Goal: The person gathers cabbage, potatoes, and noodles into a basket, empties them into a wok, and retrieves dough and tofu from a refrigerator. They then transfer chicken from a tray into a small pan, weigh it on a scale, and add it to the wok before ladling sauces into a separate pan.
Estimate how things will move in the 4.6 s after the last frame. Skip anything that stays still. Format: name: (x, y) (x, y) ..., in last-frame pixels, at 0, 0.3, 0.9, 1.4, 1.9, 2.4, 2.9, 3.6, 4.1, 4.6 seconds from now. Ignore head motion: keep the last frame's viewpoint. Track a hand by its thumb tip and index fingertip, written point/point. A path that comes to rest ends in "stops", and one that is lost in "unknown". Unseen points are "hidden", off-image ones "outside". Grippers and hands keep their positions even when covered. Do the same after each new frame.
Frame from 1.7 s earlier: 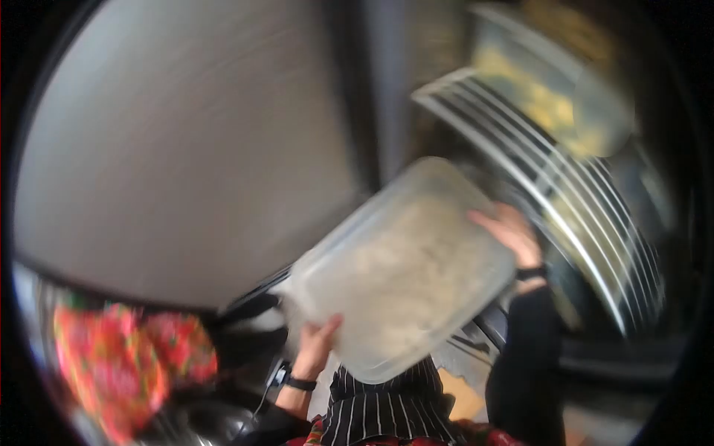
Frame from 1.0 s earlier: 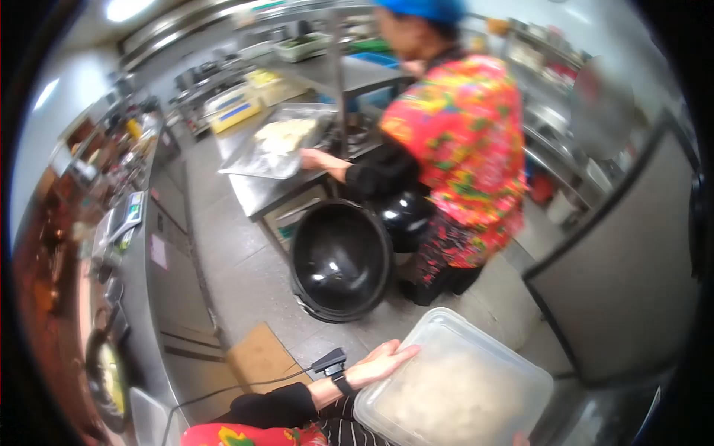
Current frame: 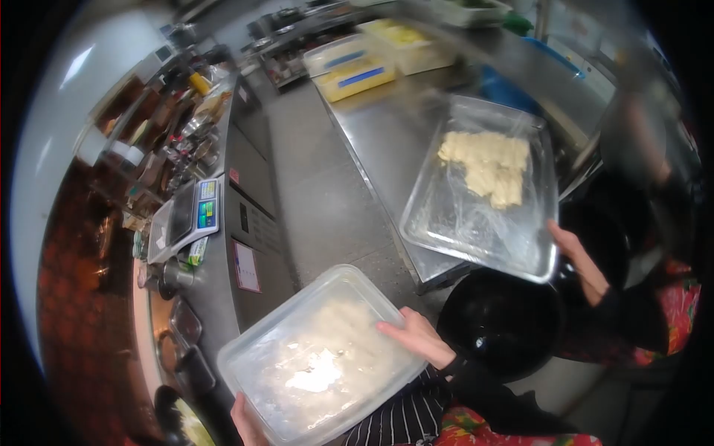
translucent plastic tofu container: (321, 359) (290, 262) (345, 127) (396, 101) hidden hidden hidden hidden hidden hidden
translucent plastic container lid: (321, 355) (290, 263) (353, 139) (401, 110) hidden hidden hidden hidden hidden hidden
left hand: (244, 396)/(253, 393) (218, 317)/(232, 319) (303, 147)/(307, 152) (349, 113)/(357, 121) (434, 339)/(432, 345) (633, 388)/(633, 382) unknown
right hand: (383, 325)/(399, 323) (326, 223)/(348, 226) (379, 105)/(393, 102) (358, 216)/(370, 219) (414, 392)/(421, 395) outside outside unknown

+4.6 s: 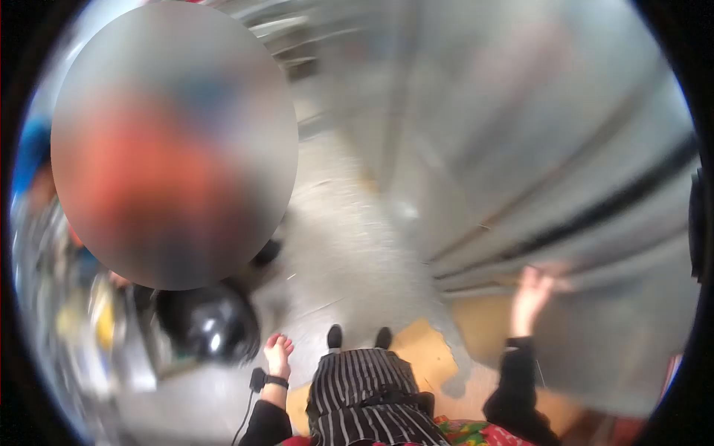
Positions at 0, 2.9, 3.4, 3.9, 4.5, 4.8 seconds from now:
left hand: (284, 338)/(282, 333) outside unknown
right hand: (530, 272)/(531, 273) (102, 387)/(101, 381) unknown

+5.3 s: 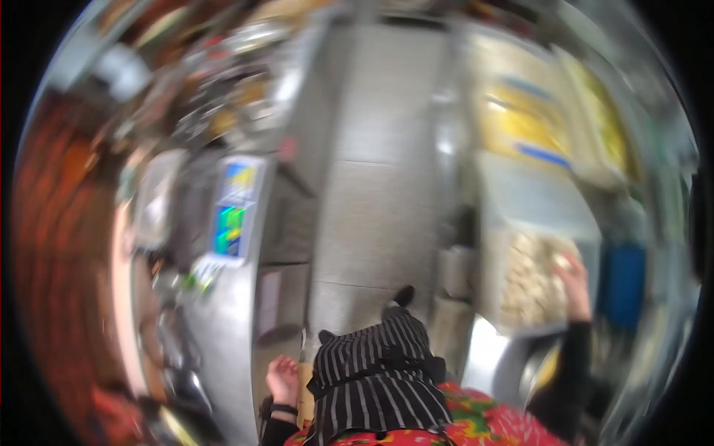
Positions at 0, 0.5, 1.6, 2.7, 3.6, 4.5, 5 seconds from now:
handful of tofu cubes: (563, 264) (213, 410) hidden hidden hidden hidden hidden
left hand: (276, 360)/(282, 359) (251, 406)/(253, 401) (198, 379)/(204, 378) unknown
right hand: (554, 267)/(559, 253) (209, 411)/(207, 402) (370, 332)/(373, 320) unknown

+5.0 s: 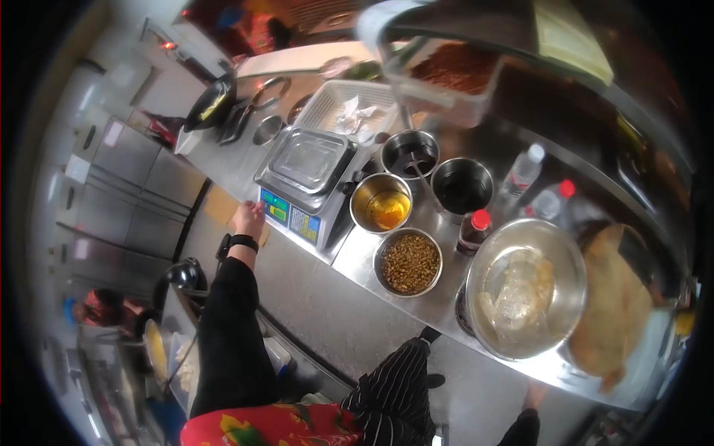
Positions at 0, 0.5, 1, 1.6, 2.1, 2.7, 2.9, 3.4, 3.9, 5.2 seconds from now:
small rectangular steel pan: (308, 161) (304, 162) (431, 248) (584, 365) (618, 335) (618, 335) (618, 335) (618, 335) (618, 335) (528, 406)
steel under-counter fridge door: hidden (531, 410) (556, 432) (587, 409) stops
left hand: (250, 201)/(254, 202) (285, 182)/(286, 179) (444, 435)/(443, 420) (582, 399)/(580, 397) (581, 407)/(576, 408) outside/(585, 445) outside/(564, 445) (547, 445)/(548, 441) outside (522, 421)/(522, 415)
right hand: (530, 379)/(544, 374) (515, 426)/(517, 426) outside (614, 411)/(623, 408) (655, 357)/(653, 358) outside (573, 433)/(567, 429) (563, 419)/(545, 423) (572, 422)/(557, 420) (572, 380)/(583, 368)

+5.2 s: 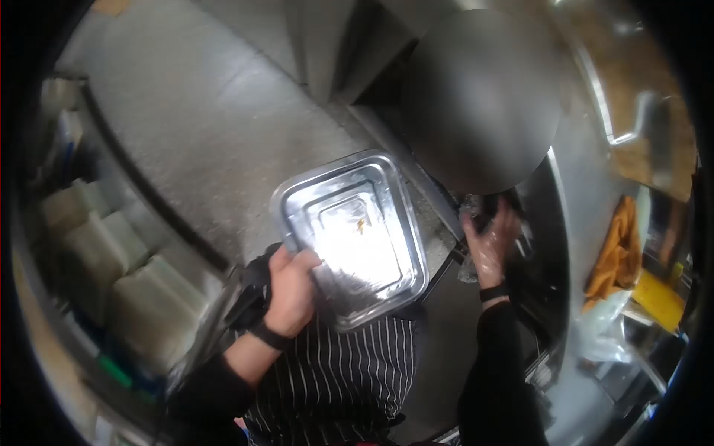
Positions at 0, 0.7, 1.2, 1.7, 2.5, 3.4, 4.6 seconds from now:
small rectangular steel pan: (350, 239) (400, 195) (397, 199) (402, 215) (402, 189) stops
large steel tray of chicken: hidden (489, 197) (486, 180) stops
clear plastic wrap: hidden (489, 139) (465, 119) stops
handful of chicken pieces: hidden hidden hidden hidden (472, 129) (411, 223) (406, 226)
left hand: (316, 259)/(319, 242) (375, 213)/(383, 212) (380, 208)/(390, 200) (383, 226)/(396, 223) (380, 197)/(392, 193) (382, 204)/(397, 195) (380, 203)/(398, 192)
right hand: (466, 221)/(493, 206) (500, 170)/(507, 147) (510, 97)/(512, 89) (505, 98)/(504, 87) (459, 136)/(465, 119) (523, 136)/(528, 123) (506, 149)/(509, 141)

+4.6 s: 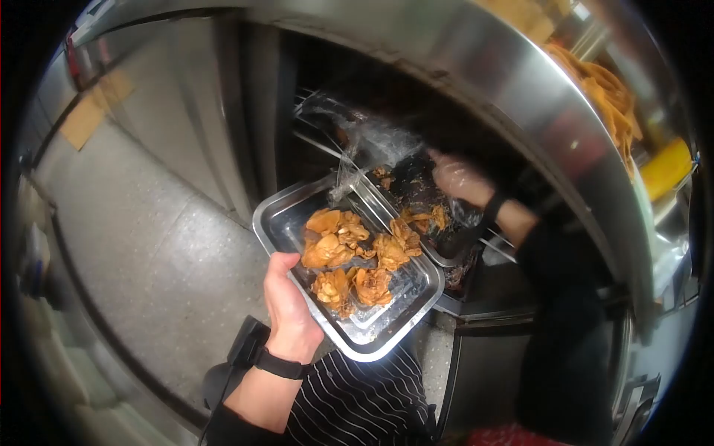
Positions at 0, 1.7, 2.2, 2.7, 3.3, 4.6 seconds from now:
handful of chicken pieces: hidden hidden hidden hidden (410, 159) (367, 238)
right hand: (433, 166)/(434, 161) (446, 116)/(445, 111) (444, 111)/(441, 109) (434, 121)/(435, 120) (407, 175)/(412, 144) (411, 191)/(407, 188)

